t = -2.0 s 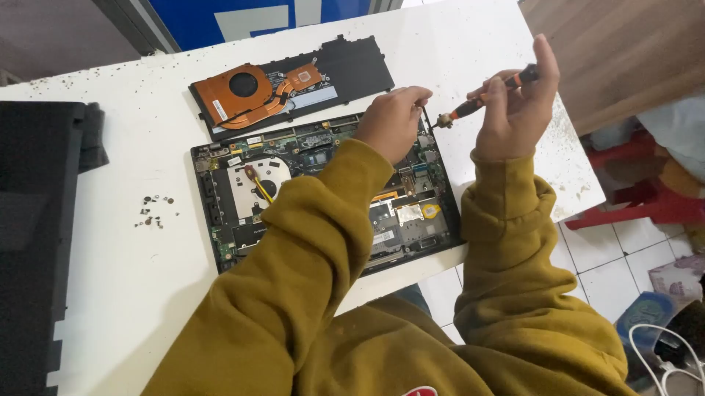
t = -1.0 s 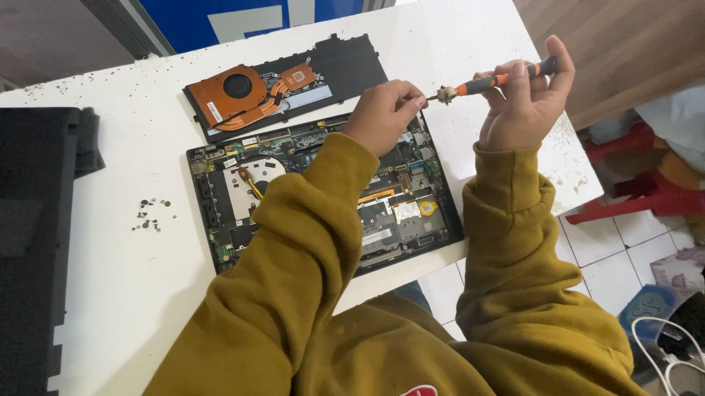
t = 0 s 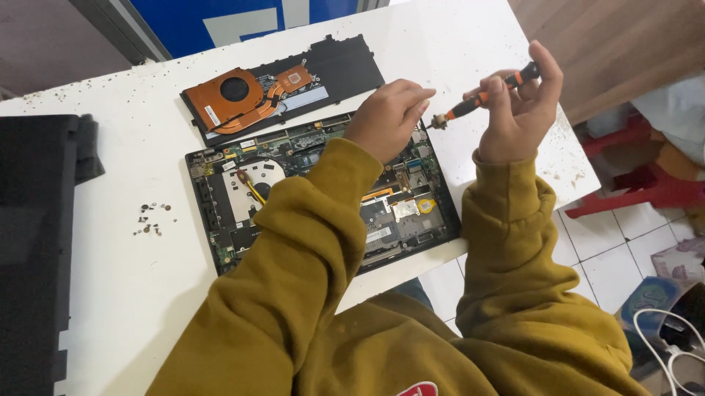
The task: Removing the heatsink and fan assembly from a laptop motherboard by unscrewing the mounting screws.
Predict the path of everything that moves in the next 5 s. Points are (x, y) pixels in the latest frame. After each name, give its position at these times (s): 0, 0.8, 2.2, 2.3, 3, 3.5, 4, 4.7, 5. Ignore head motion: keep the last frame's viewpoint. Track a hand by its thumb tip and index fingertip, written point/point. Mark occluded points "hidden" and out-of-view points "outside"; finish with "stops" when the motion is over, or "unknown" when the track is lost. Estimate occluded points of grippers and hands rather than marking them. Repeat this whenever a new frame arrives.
orange and black screwdriver: (485, 97) (483, 150) (478, 160) (478, 160) (479, 153) (474, 151) stops
left hand: (423, 102)/(434, 92) (428, 161)/(433, 146) (428, 162)/(433, 147) (427, 162)/(434, 146) (433, 163)/(440, 144) (467, 166)/(465, 154) (471, 160)/(467, 153) (473, 161)/(472, 156) (475, 163)/(465, 154)
right hand: (498, 78)/(529, 49) (488, 139)/(516, 114) (483, 155)/(505, 132) (484, 155)/(508, 131) (485, 147)/(512, 119) (484, 135)/(486, 120) (480, 133)/(481, 121) (482, 136)/(477, 121) (481, 132)/(471, 112)

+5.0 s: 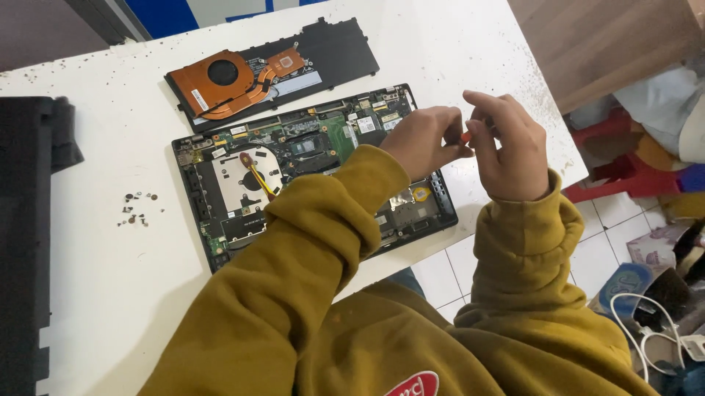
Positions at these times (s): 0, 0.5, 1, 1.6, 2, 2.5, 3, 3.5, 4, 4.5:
orange and black screwdriver: (468, 135) (471, 133) (471, 129) (471, 135) (478, 136) (496, 128) (477, 136) stops
left hand: (469, 150)/(460, 140) (460, 143)/(461, 135) (454, 145)/(452, 135) (449, 140)/(457, 127) (445, 132)/(451, 121) (440, 118)/(450, 113) (441, 128)/(448, 129) (445, 139)/(452, 127) (453, 147)/(462, 135) (449, 141)/(455, 133)
right hand: (477, 118)/(468, 97) (472, 120)/(483, 83) (482, 119)/(491, 79) (479, 127)/(496, 87) (483, 121)/(514, 80) (511, 109)/(540, 83) (488, 120)/(502, 93) (477, 129)/(490, 94) (477, 122)/(496, 86) (478, 130)/(502, 85)

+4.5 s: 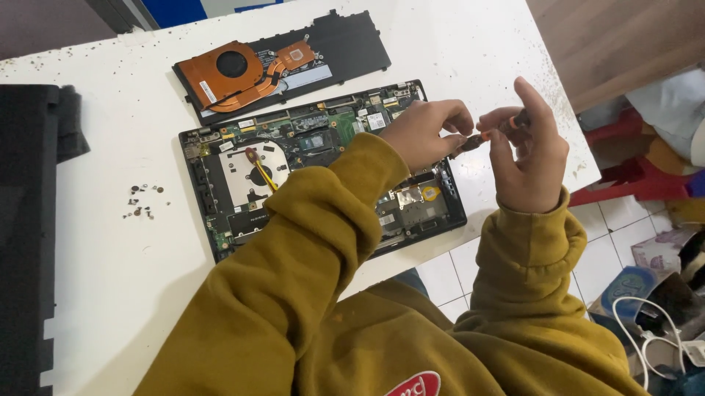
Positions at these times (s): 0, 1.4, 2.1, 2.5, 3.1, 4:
orange and black screwdriver: (489, 134) (519, 127) (517, 126) (515, 124) (493, 137) (314, 205)
left hand: (463, 139)/(470, 131) (469, 124)/(464, 130) (453, 64)/(467, 57) outside (332, 167)/(344, 155) (321, 213)/(323, 225)
right hand: (495, 128)/(523, 82) (540, 107)/(582, 89) (538, 106)/(572, 98) (541, 124)/(559, 114) (495, 146)/(507, 153) (371, 250)/(376, 225)

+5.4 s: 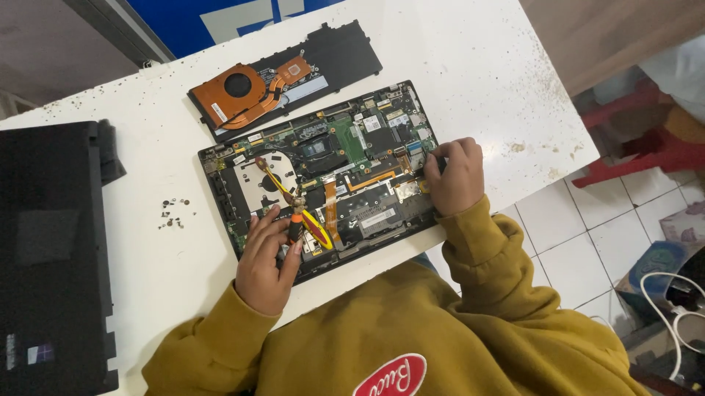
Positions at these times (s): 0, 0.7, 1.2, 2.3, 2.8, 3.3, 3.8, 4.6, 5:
right hand: (432, 155)/(436, 155) (435, 161)/(437, 156) (433, 158)/(437, 154) (435, 161)/(439, 158) (448, 170)/(448, 159) (436, 173)/(437, 165) (437, 181)/(438, 175) (426, 161)/(424, 149) (429, 148)/(425, 135)

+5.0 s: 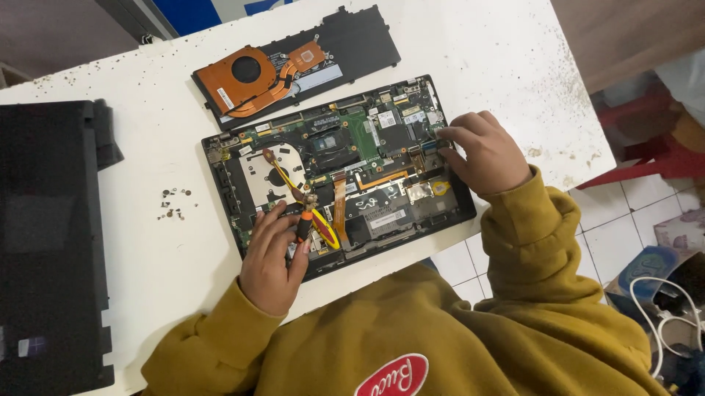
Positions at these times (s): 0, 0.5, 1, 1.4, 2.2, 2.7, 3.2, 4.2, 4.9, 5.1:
orange and black screwdriver: (304, 229) (303, 229) (302, 233) (303, 233) (304, 235) (306, 233) (294, 235) (269, 217) (222, 226) (245, 234)
left hand: (309, 241)/(301, 240) (307, 240)/(300, 241) (308, 243)/(300, 243) (308, 243)/(300, 242) (308, 243)/(299, 244) (309, 244)/(301, 242) (295, 246)/(289, 244) (267, 233)/(264, 233) (217, 244)/(231, 243) (239, 250)/(244, 253)
right hand: (443, 149)/(441, 136) (445, 158)/(440, 144) (450, 158)/(443, 145) (449, 156)/(439, 144) (444, 162)/(441, 150) (442, 161)/(441, 152) (436, 149)/(434, 136) (313, 126)/(304, 117) (305, 152)/(299, 125) (301, 167)/(294, 130)

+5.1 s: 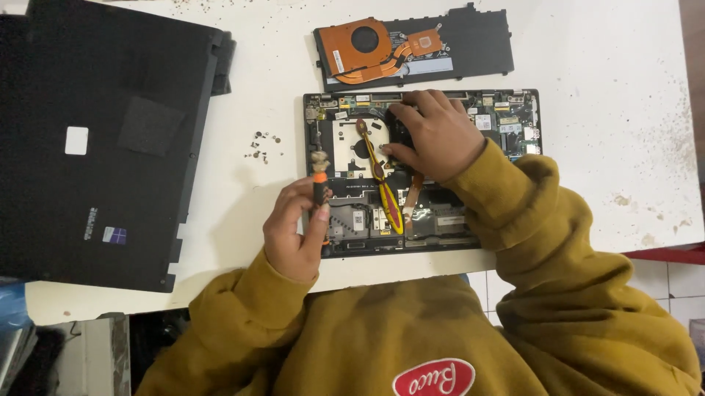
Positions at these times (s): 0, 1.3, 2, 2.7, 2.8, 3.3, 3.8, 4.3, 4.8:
orange and black screwdriver: (319, 195) (363, 228) (352, 189) stops
left hand: (323, 206)/(324, 210) (364, 247)/(355, 242) (312, 179)/(318, 170) (330, 133)/(332, 109) (330, 132)/(329, 103) (322, 135)/(324, 94) (322, 138)/(324, 94) (321, 142)/(340, 103) (319, 142)/(345, 104)
right hand: (390, 146)/(395, 108) (360, 246)/(347, 231) (345, 205)/(339, 193) (385, 130)/(383, 105) (381, 124)/(383, 95) (357, 117)/(355, 92) (359, 122)/(354, 95) (363, 90)/(363, 92) (360, 90)/(365, 95)

